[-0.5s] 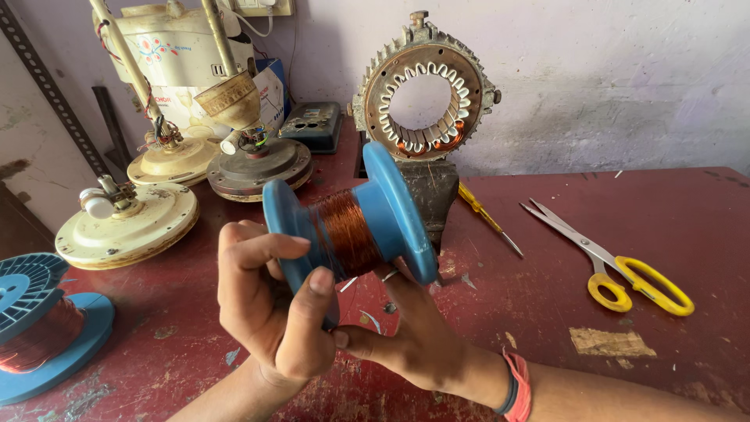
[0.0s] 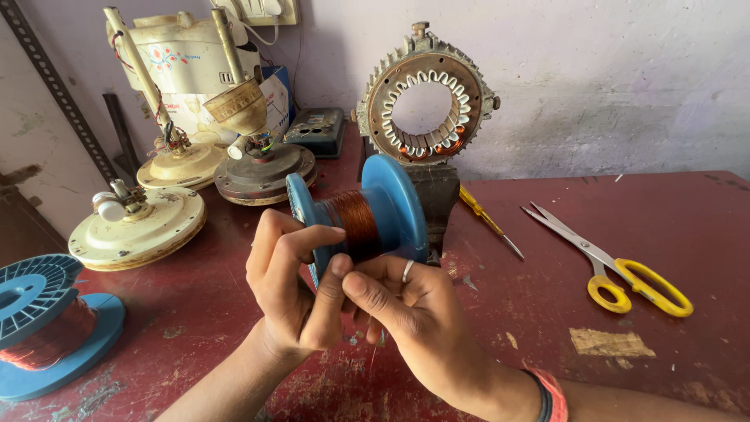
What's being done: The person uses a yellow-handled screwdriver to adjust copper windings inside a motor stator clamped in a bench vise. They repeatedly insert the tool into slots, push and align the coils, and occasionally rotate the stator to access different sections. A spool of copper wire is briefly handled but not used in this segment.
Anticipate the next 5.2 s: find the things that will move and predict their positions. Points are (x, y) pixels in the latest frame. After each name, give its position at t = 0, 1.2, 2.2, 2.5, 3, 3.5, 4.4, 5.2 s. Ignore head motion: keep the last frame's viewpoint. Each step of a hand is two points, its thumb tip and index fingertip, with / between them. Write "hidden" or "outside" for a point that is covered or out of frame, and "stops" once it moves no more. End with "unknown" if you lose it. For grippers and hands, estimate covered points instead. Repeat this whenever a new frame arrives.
small blue spool of copper wire: (355, 225) (245, 255) (224, 308) stops
loose length of copper wire: (375, 346) (338, 409) (338, 335) (337, 350) (388, 333) (439, 317) (441, 251) (429, 232)
left hand: (342, 255)/(332, 232) (231, 195)/(241, 194) (361, 174)/(334, 160) (391, 129)/(335, 108) (405, 147)/(388, 115) (407, 157)/(393, 124) (410, 155)/(390, 132) (403, 160)/(397, 132)
right hand: (364, 280)/(345, 296) outside/(408, 421) outside/(368, 416) outside/(360, 404) (337, 405)/(358, 387) (506, 27)/(497, 71) (411, 224)/(419, 226) (421, 124)/(424, 119)

